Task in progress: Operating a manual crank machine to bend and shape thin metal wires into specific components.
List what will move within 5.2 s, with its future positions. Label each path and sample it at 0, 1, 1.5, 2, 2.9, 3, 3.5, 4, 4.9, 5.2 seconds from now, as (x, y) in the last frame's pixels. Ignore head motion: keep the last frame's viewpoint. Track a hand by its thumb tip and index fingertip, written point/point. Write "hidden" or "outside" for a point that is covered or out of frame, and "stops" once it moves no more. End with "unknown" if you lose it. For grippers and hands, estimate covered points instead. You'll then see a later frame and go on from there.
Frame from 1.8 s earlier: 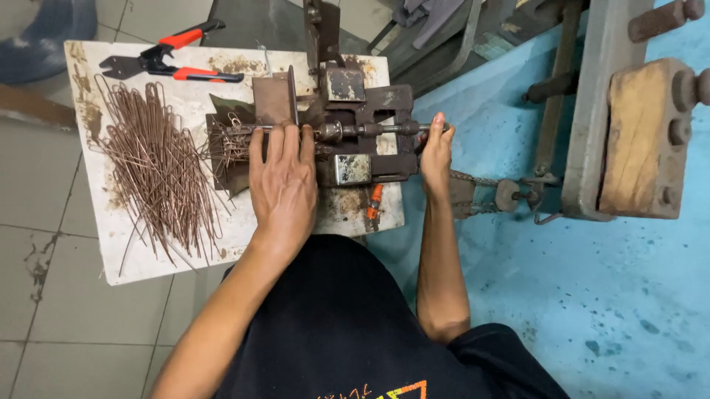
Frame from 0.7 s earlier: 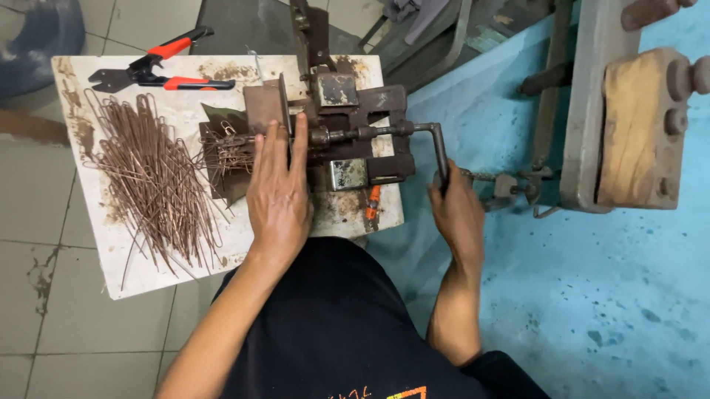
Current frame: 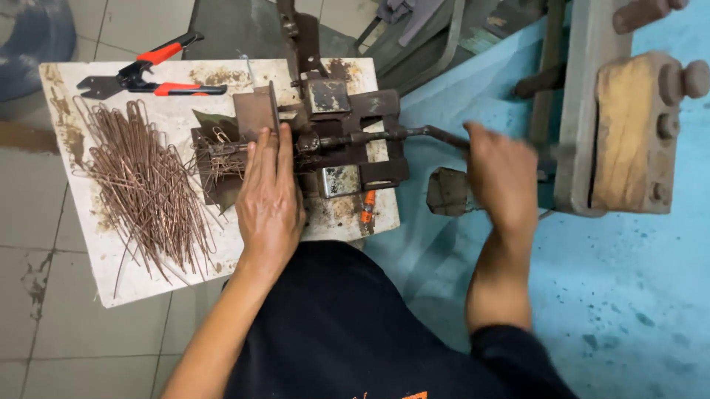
metal crank handle with spindle: (442, 135) (416, 138) (445, 135) (441, 124) (434, 149) (441, 141) (437, 123) (418, 147) (433, 122) (422, 147)
left hand: (265, 192)/(285, 128) (270, 194)/(286, 131) (274, 187)/(291, 124) (269, 187)/(285, 124) (271, 187)/(289, 121) (276, 185)/(292, 121) (269, 180)/(283, 125) (280, 177)/(289, 120) (265, 188)/(289, 121) (269, 183)/(294, 121)
right hand: (481, 152)/(469, 133) (396, 173)/(413, 136) (469, 153)/(470, 138) (471, 129)/(474, 103) (438, 189)/(460, 176) (456, 165)/(470, 151) (455, 94)/(466, 97) (399, 195)/(412, 168) (471, 92)/(466, 100) (428, 215)/(440, 179)

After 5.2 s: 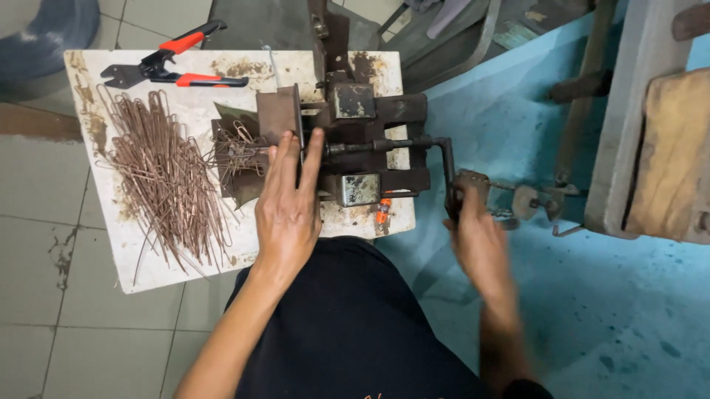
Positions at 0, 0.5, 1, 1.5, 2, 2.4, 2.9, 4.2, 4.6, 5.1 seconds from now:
metal crank handle with spindle: (447, 157) (459, 152) (475, 139) (472, 141) (473, 164) (486, 161) (488, 154) (427, 131) (471, 167) (441, 102)
hinged metal cutter lever: (331, 38) (331, 38) (331, 38) (331, 38) (331, 38) (331, 38) (353, 41) (361, 163) (368, 160) (367, 159)
left hand: (288, 191)/(317, 133) (299, 182)/(305, 135) (308, 175)/(293, 135) (309, 178)/(292, 135) (307, 178)/(296, 136) (333, 162)/(294, 110) outside (405, 257)/(410, 247) (408, 246)/(410, 245) (407, 244)/(410, 245)
right hand: (448, 229)/(463, 192) (492, 188)/(482, 162) (491, 148)/(549, 144) (503, 154)/(568, 79) (489, 192)/(530, 154) (494, 179)/(545, 129) (496, 166)/(544, 123) (419, 141)/(421, 139) (523, 224)/(516, 206) (443, 58)/(445, 33)

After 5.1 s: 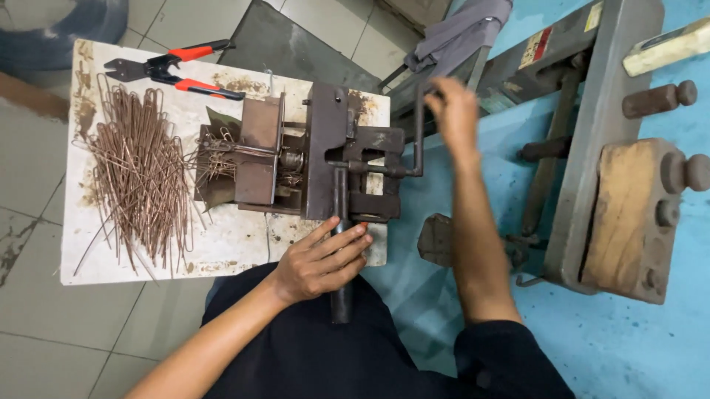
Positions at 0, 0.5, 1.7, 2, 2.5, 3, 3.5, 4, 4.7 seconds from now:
metal crank handle with spindle: (419, 142) (430, 203) (446, 169) (422, 138) (417, 204) (427, 136) (409, 198) (461, 169) (431, 136)
left hand: (364, 259)/(365, 260) (362, 260)/(363, 259) (359, 261)/(365, 258) (362, 257)/(364, 257) (359, 259)/(359, 259) (361, 260)/(360, 261) (359, 263)/(362, 262) (353, 272)/(356, 271) (357, 268)/(360, 264)
right hand: (424, 103)/(427, 82) (460, 274)/(455, 253) (500, 176)/(500, 160) (433, 91)/(437, 72) (429, 275)/(424, 256) (446, 88)/(448, 72) (408, 260)/(405, 252) (503, 188)/(501, 167) (454, 81)/(462, 62)

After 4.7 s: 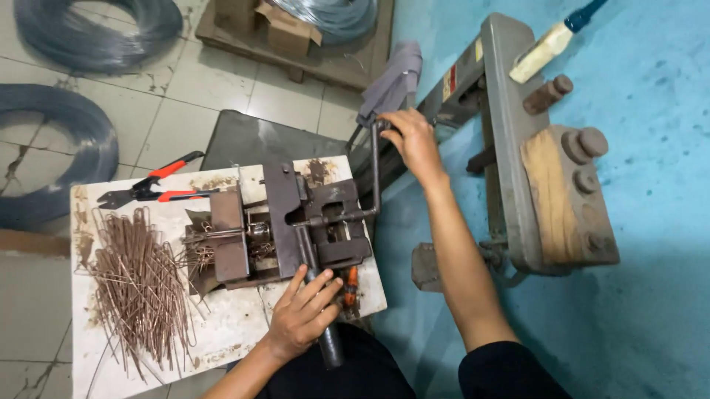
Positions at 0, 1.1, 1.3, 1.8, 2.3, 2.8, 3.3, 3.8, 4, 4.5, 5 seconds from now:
metal crank handle with spindle: (376, 180) (390, 196) (380, 172) (366, 217) (370, 216) (381, 210) (382, 207) (360, 213) (369, 214) stops
hinged metal cutter lever: (295, 227) (295, 229) (299, 224) (306, 220) (250, 109) stops
copper hairpin wire: (226, 233) (226, 233) (226, 233) (226, 233) (226, 233) (226, 233) (226, 233) (226, 233) (226, 233) (233, 235) (247, 216)
left hand: (333, 311)/(336, 307) (331, 309)/(336, 304) (331, 310)/(340, 297) (313, 260)/(301, 277) (354, 250)/(358, 239) (258, 244)/(264, 231) (258, 237)/(257, 238) (238, 233)/(242, 213) (197, 242)/(193, 225) (199, 249)/(202, 239) (229, 233)/(223, 217)
right hand: (379, 133)/(379, 117) (428, 191)/(421, 182) (391, 133)/(392, 120) (371, 229)/(373, 223) (383, 212)/(365, 211) (404, 208)/(380, 211) (403, 210)/(380, 213) (373, 209)/(374, 196) (272, 241)/(268, 222) (257, 233)/(263, 236) (274, 219)/(277, 218)

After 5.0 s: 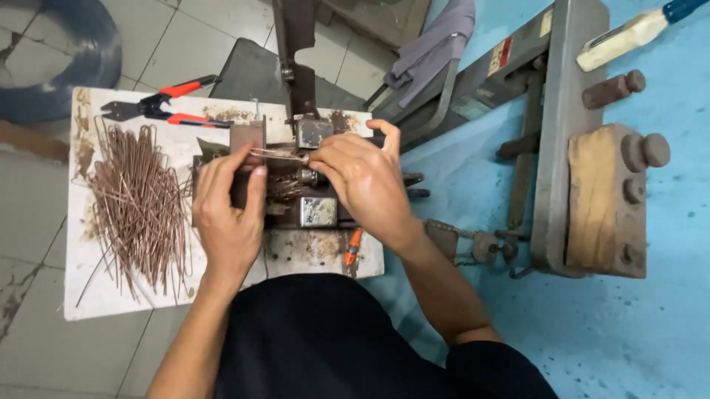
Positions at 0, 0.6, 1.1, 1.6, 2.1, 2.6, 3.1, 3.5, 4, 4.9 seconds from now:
copper hairpin wire: (283, 155) (292, 186) (300, 190) (300, 191) (287, 191) (289, 194) (293, 186) (292, 193) (296, 194) hidden
left hand: (258, 170)/(255, 151) (288, 178)/(282, 164) (311, 193)/(300, 170) (311, 195)/(300, 174) (288, 197)/(280, 178) (281, 196)/(287, 187) (281, 191)/(284, 178) (282, 188)/(282, 185) (279, 183)/(280, 185) (243, 191)/(242, 186)
right hand: (310, 164)/(312, 164) (292, 197)/(295, 190) (306, 195)/(306, 193) (306, 200)/(305, 196) (292, 194)/(285, 172) (299, 212)/(277, 205) (298, 202)/(288, 193) (293, 207)/(284, 197) (299, 213)/(295, 187) (285, 184)/(281, 174)

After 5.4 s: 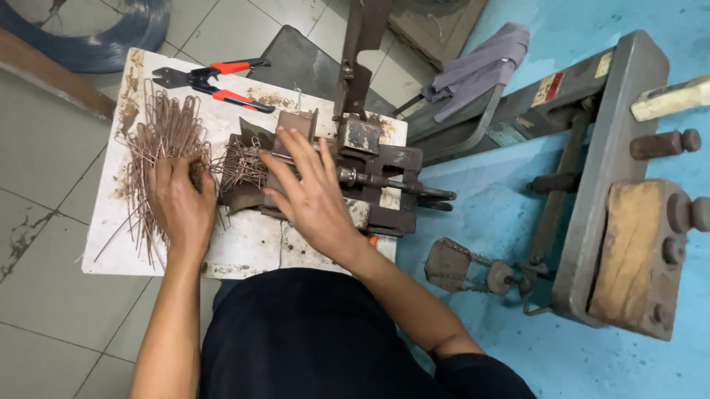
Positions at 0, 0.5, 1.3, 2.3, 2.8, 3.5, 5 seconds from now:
copper hairpin wire: hidden hidden (175, 145) (334, 172) (344, 179) (328, 165) (308, 165)
left hand: (199, 177)/(193, 163) (181, 174)/(177, 155) (192, 139)/(162, 105) (324, 187)/(337, 171) (323, 193)/(338, 184) (275, 164)/(281, 148) (251, 169)/(260, 163)
right hand: (270, 188)/(263, 155) (271, 188)/(257, 154) (261, 195)/(259, 153) (353, 180)/(346, 158) (356, 176)/(371, 147) (359, 168)/(365, 162) (361, 179)/(353, 176)

